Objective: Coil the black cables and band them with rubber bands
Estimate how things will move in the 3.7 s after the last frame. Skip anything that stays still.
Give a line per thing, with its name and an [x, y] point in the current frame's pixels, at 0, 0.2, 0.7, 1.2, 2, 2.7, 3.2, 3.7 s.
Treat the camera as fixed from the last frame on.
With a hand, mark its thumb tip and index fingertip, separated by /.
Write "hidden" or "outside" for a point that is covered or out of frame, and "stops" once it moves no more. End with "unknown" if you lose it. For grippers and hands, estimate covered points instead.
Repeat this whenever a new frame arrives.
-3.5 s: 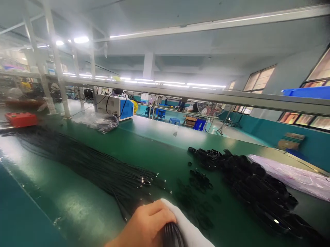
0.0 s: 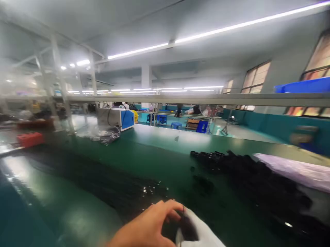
black cable: [187, 228] [186, 237] [208, 233] [196, 230] [182, 221] [180, 227] [179, 223] [181, 221]
black rubber band: [183, 210] [191, 243] hidden hidden hidden hidden hidden hidden
left hand: outside/[186, 212] outside/[186, 229] [177, 239]/[179, 246] [185, 219]/[197, 214] [181, 227]/[177, 226] [167, 220]/[180, 216] [170, 209]/[183, 211] [170, 207]/[178, 203]

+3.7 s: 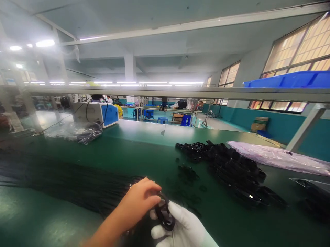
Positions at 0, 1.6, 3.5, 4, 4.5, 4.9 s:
black cable: [164, 212] [172, 205] hidden hidden hidden hidden
black cable: hidden hidden [96, 171] [99, 174] [156, 224] outside
left hand: [154, 200]/[162, 195] [154, 204]/[156, 192] [97, 172]/[96, 168] [97, 172]/[102, 172] [139, 187]/[148, 182] [159, 209]/[157, 220]
right hand: [169, 202]/[155, 207] [174, 225]/[170, 192] unknown

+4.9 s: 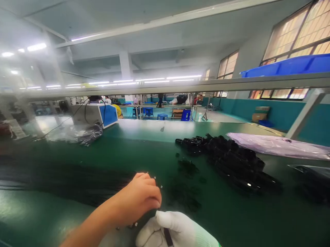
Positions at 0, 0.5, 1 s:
black cable: [168, 235] [206, 199] [175, 227]
left hand: [159, 201]/[157, 211] [149, 196]/[154, 198] [163, 210]/[160, 213]
right hand: [159, 213]/outside [206, 185]/[186, 178] [180, 203]/[162, 206]

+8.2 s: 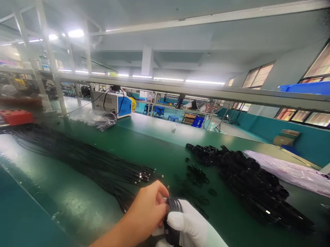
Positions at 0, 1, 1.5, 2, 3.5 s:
black cable: [173, 220] [169, 221] [182, 208] [199, 197] [171, 210]
left hand: [165, 207]/[168, 198] [158, 205]/[162, 209] [157, 202]/[158, 207] [171, 213]/[174, 215] [167, 230]/[177, 202]
right hand: [169, 218]/[160, 219] [162, 226]/[154, 220] [178, 197]/[172, 193] [192, 187]/[188, 184] [165, 222]/[164, 194]

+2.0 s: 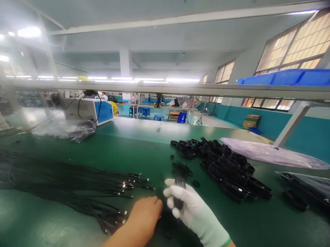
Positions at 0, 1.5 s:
black cable: [179, 193] [155, 214]
left hand: [157, 216]/[160, 217] [149, 238]/[159, 204]
right hand: [171, 185]/[169, 182] [151, 228]/[148, 198]

